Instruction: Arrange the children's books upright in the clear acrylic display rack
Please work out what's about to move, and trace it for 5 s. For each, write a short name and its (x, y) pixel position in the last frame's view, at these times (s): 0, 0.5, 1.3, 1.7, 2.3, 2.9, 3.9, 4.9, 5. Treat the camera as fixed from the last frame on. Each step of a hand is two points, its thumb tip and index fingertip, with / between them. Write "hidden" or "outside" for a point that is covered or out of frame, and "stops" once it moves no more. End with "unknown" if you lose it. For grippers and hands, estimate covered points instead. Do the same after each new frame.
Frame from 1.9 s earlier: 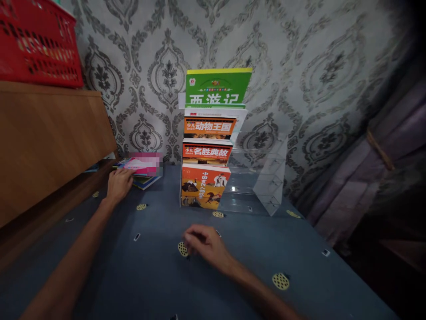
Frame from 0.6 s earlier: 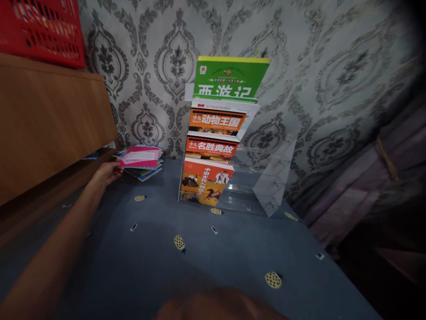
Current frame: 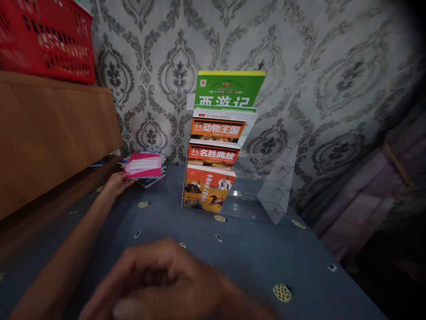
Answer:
pink children's puzzle book: (144, 165) (140, 170) (137, 201) (141, 225) (148, 241) (149, 241) (150, 242) (148, 254) (153, 259)
left hand: (130, 174)/(133, 170) (126, 184)/(128, 178) (140, 234)/(134, 222) (152, 268)/(145, 286) (151, 230)/(154, 216) (137, 217)/(138, 204) (136, 217)/(139, 205) (146, 227)/(147, 215) (149, 236)/(149, 221)
right hand: outside (143, 217)/(144, 218) (156, 212)/(161, 212) (166, 227)/(171, 222) (174, 244)/(179, 237) (173, 244)/(169, 234) (169, 254)/(177, 230) (175, 265)/(180, 236) (183, 263)/(184, 239)

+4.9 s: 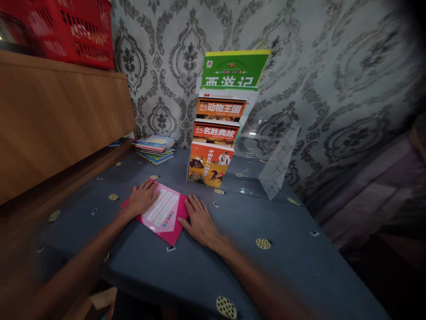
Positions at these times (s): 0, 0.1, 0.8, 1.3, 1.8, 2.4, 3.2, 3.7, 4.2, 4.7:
pink children's puzzle book: (159, 209) (163, 212) (182, 232) (182, 229) (186, 217) (201, 217) (196, 234) stops
left hand: (158, 192)/(159, 184) (160, 198)/(160, 189) (173, 207)/(175, 197) (177, 268)/(193, 233) (180, 238)/(184, 237) (199, 197)/(195, 213) (175, 206)/(176, 205) (175, 214)/(176, 202) (179, 213)/(183, 204) (224, 317)/(248, 292)
right hand: (180, 217)/(185, 200) (186, 217)/(188, 203) (188, 229)/(191, 208) (209, 245)/(206, 218) (219, 236)/(207, 234) (230, 229)/(225, 219) (216, 221)/(224, 236) (166, 222)/(174, 198) (205, 209)/(202, 198) (207, 208)/(202, 197)

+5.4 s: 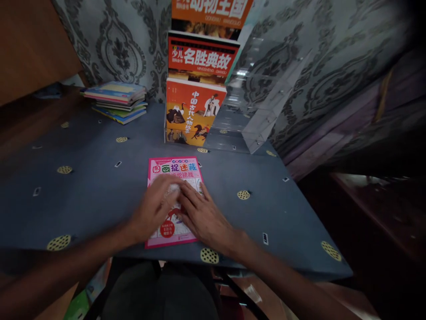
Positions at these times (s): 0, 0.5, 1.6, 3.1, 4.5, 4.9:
pink children's puzzle book: (176, 197) (176, 197) (176, 197) (199, 184) (189, 194) (187, 196)
left hand: (176, 190)/(186, 185) (146, 164)/(149, 163) (152, 167)/(147, 159) unknown
right hand: (177, 214)/(171, 194) (170, 232)/(172, 198) (167, 196)/(167, 176) (221, 147)/(211, 154) (185, 174)/(190, 159) (194, 175)/(195, 162)

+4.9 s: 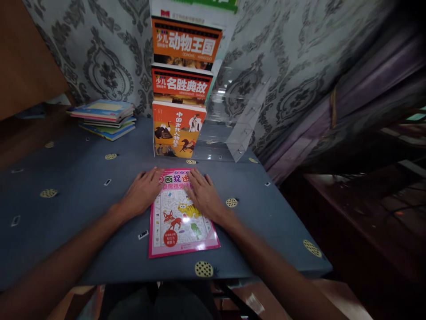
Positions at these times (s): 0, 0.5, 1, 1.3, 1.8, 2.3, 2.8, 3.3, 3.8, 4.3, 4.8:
left hand: (162, 183)/(165, 172) (161, 182)/(165, 173) (154, 173)/(153, 165) (154, 173)/(152, 166) (155, 173)/(153, 166) (153, 172)/(151, 165) (151, 170)/(149, 163) (148, 169)/(146, 161) (160, 179)/(158, 171) (162, 183)/(167, 172) (162, 176)/(165, 167)
right hand: (184, 187)/(185, 174) (183, 230)/(180, 206) (183, 229)/(180, 206) (183, 230)/(180, 206) (184, 229)/(180, 206) (184, 229)/(180, 207) (184, 229)/(180, 207) (184, 229)/(180, 207) (185, 230)/(181, 209) (187, 228)/(185, 202) (203, 195)/(197, 185)

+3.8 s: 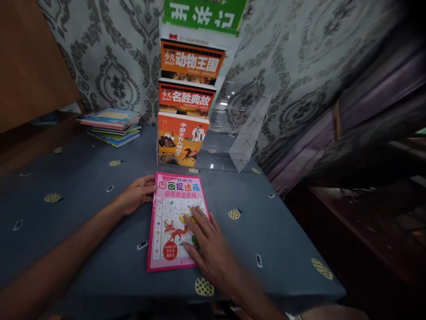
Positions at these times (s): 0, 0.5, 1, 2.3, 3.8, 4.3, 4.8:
pink children's puzzle book: (179, 218) (180, 215) (182, 212) (175, 206) (196, 211) (192, 212) (219, 207)
left hand: (162, 187)/(161, 179) (164, 191)/(169, 179) (165, 184)/(167, 175) (158, 176)/(169, 172) (183, 200)/(181, 189) unknown
right hand: (185, 241)/(182, 218) (188, 240)/(187, 212) (205, 205)/(199, 195) (195, 194)/(182, 191) (212, 208)/(212, 185) (193, 203)/(196, 184) (253, 201)/(236, 188)

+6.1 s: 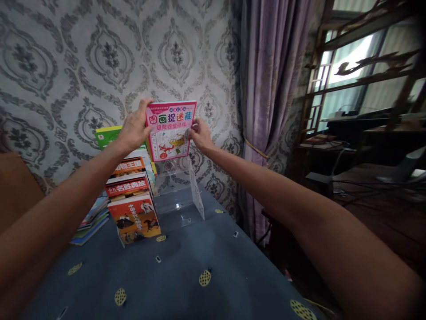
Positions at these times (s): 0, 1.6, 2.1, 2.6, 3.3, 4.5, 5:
pink children's puzzle book: (170, 132) (169, 148) stops
left hand: (154, 127)/(152, 102) (150, 130)/(152, 124) (152, 127)/(154, 121) (151, 129)/(152, 124) stops
right hand: (188, 130)/(188, 125) (184, 141)/(182, 140) (182, 156)/(181, 153) stops

